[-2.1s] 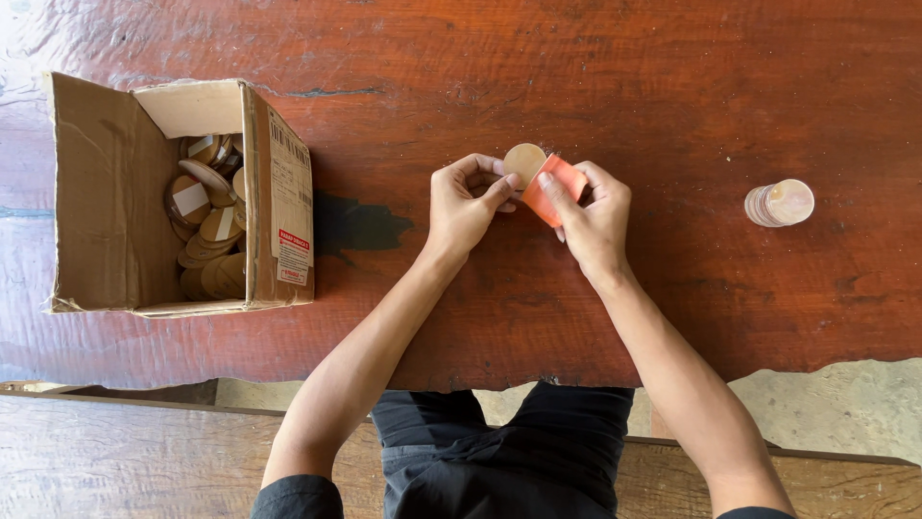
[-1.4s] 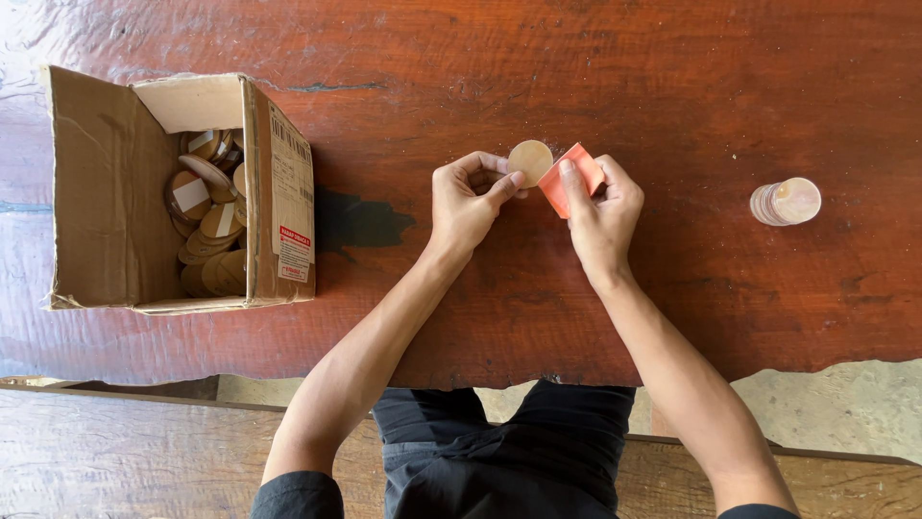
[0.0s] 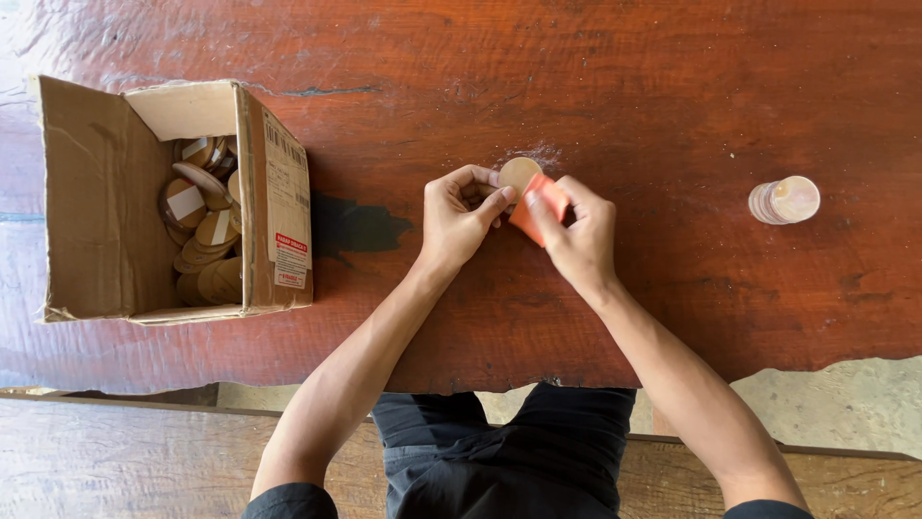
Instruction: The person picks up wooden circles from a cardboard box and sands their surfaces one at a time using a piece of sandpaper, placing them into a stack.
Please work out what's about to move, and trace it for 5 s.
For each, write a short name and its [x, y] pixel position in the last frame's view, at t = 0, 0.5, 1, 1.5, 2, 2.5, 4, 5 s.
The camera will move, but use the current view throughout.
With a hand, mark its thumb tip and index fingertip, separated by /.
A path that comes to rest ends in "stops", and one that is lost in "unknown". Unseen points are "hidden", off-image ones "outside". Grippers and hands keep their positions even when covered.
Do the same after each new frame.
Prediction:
orange folded sandpaper: [539, 208] [528, 220] [536, 212] [554, 195] [565, 189] [564, 190] [550, 198] [538, 200]
right hand: [537, 191]/[549, 220] [526, 201]/[543, 231] [532, 197]/[544, 224] [541, 185]/[559, 213] [553, 178]/[568, 208] [554, 180]/[569, 208] [543, 183]/[561, 208] [532, 188]/[553, 208]

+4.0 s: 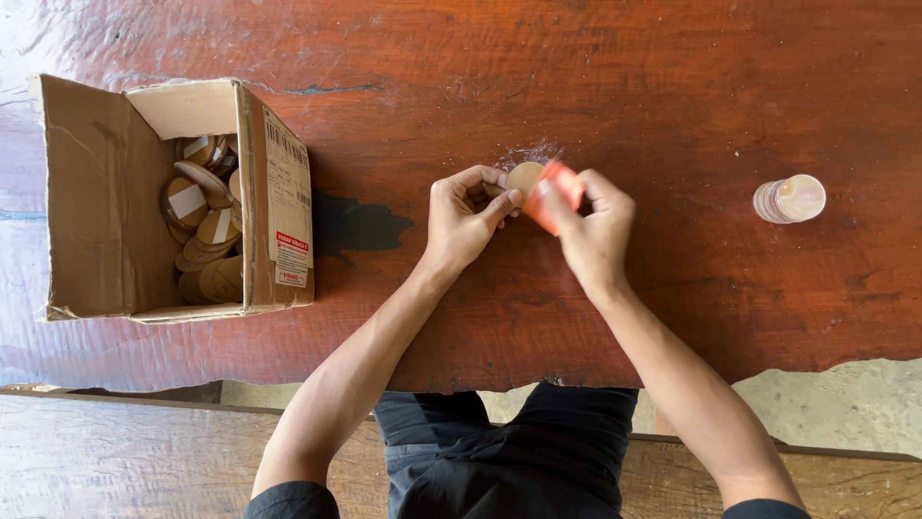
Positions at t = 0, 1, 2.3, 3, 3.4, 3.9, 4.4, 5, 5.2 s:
orange folded sandpaper: [552, 196] [540, 199] [549, 194] [564, 185] [564, 184] [565, 182] [566, 182] [547, 190] [558, 185]
right hand: [544, 181]/[563, 207] [533, 186]/[555, 207] [542, 180]/[564, 201] [548, 178]/[569, 194] [550, 175]/[572, 193] [554, 174]/[574, 192] [555, 172]/[574, 190] [538, 181]/[559, 193] [543, 177]/[563, 191]

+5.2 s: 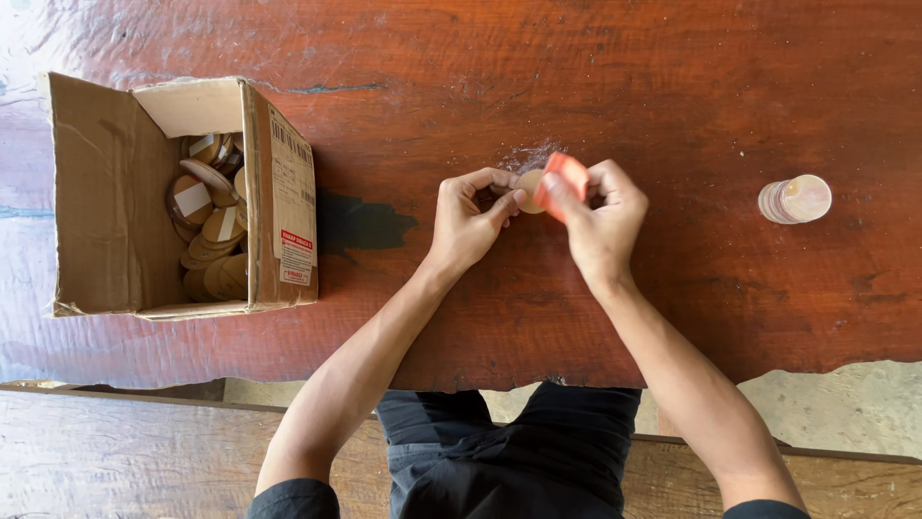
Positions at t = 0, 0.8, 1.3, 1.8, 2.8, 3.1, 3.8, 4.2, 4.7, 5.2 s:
orange folded sandpaper: [562, 185] [545, 192] [549, 191] [565, 181] [560, 178] [552, 177] [537, 188] [539, 187] [542, 186] [561, 177]
right hand: [547, 176]/[568, 191] [533, 184]/[558, 195] [539, 179]/[562, 192] [545, 177]/[571, 187] [550, 173]/[566, 179] [541, 180]/[556, 180] [533, 184]/[547, 181] [536, 182]/[548, 184] [539, 180]/[553, 182] [547, 177]/[563, 182]

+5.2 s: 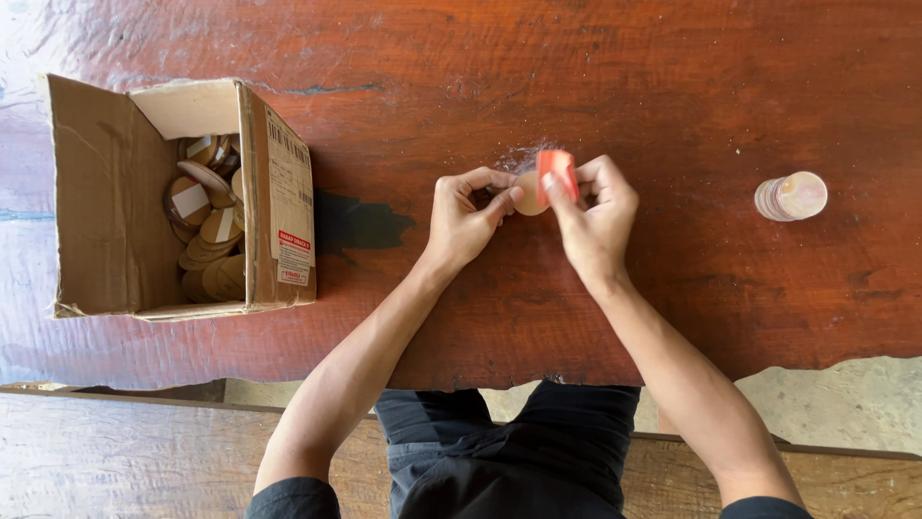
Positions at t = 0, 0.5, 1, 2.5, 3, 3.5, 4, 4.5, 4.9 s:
wooden circle: [530, 193] [528, 189] [525, 186] [522, 178] stops
right hand: [543, 175]/[559, 180] [554, 172]/[568, 181] [552, 175]/[567, 183] [544, 190]/[554, 201] [549, 187]/[557, 203] [546, 184]/[558, 206] [556, 183]/[561, 200] [545, 188]/[546, 201] [551, 190]/[547, 199]

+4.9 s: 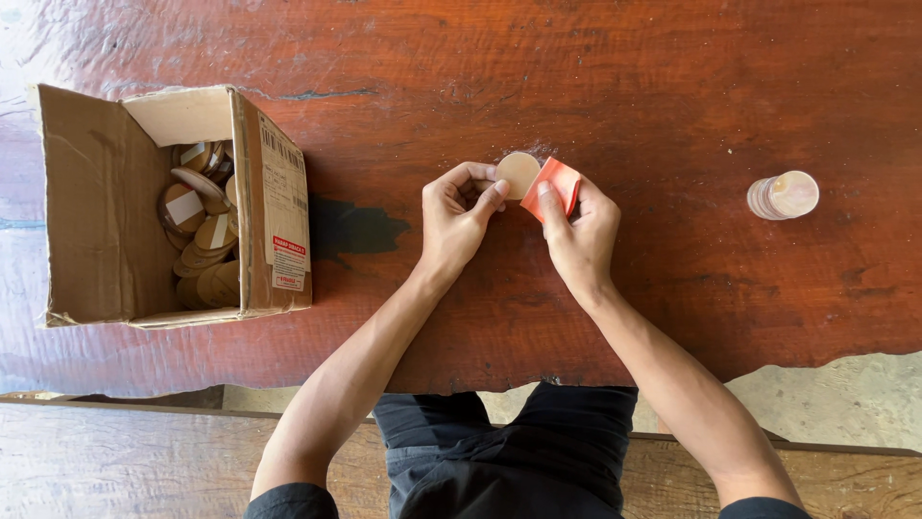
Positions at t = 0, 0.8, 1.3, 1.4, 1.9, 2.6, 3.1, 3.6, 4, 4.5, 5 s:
orange folded sandpaper: [550, 189] [561, 173] [555, 170] [556, 172] [554, 176] [556, 175] [557, 177] [555, 177] [557, 178] stops
wooden circle: [517, 174] [521, 172] [806, 200] [815, 192] [797, 199] hidden hidden hidden [808, 210] stops
left hand: [505, 181]/[504, 177] [505, 173]/[512, 161] [780, 192]/[788, 188] [792, 181]/[783, 182] [784, 198]/[783, 176] [791, 203]/[817, 200] [791, 205]/[826, 197] [810, 198]/[843, 183] [661, 192]/[660, 149] [203, 285]/[211, 264] [230, 257]/[215, 248]
right hand: [545, 192]/[541, 201] [560, 169]/[563, 189] [557, 171]/[574, 203] [558, 172]/[578, 204] [558, 173]/[578, 206] [559, 174]/[576, 208] [559, 175]/[579, 211] [555, 177]/[574, 210] [561, 190]/[576, 210] [562, 179]/[578, 214] [562, 178]/[580, 215]

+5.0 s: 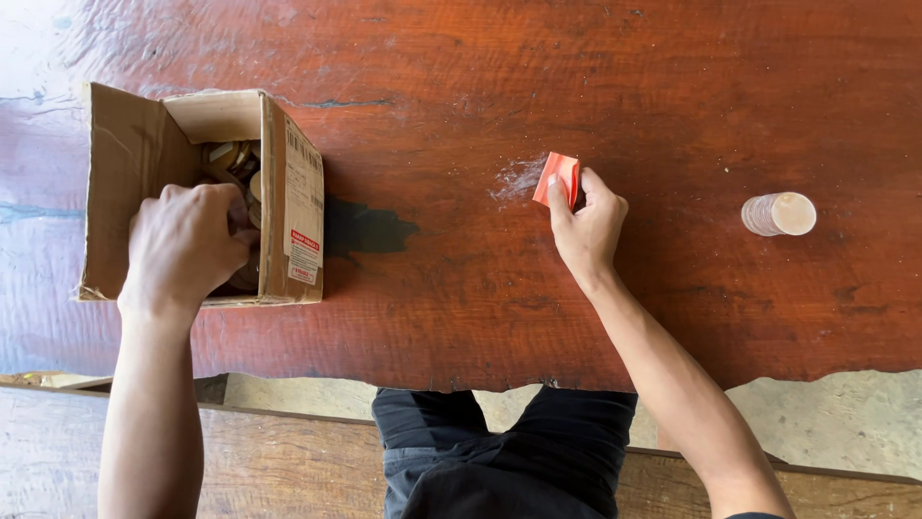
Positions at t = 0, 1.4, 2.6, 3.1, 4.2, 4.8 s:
wooden circle: hidden [192, 189] [528, 167] stops
left hand: [245, 235]/[232, 227] [162, 186]/[175, 192] [520, 169]/[514, 172] [526, 181]/[518, 182] stops
right hand: [559, 176]/[575, 211] [556, 177]/[571, 210] [572, 169]/[572, 175] [549, 182]/[549, 197] [553, 183]/[549, 203] [557, 182]/[555, 196]

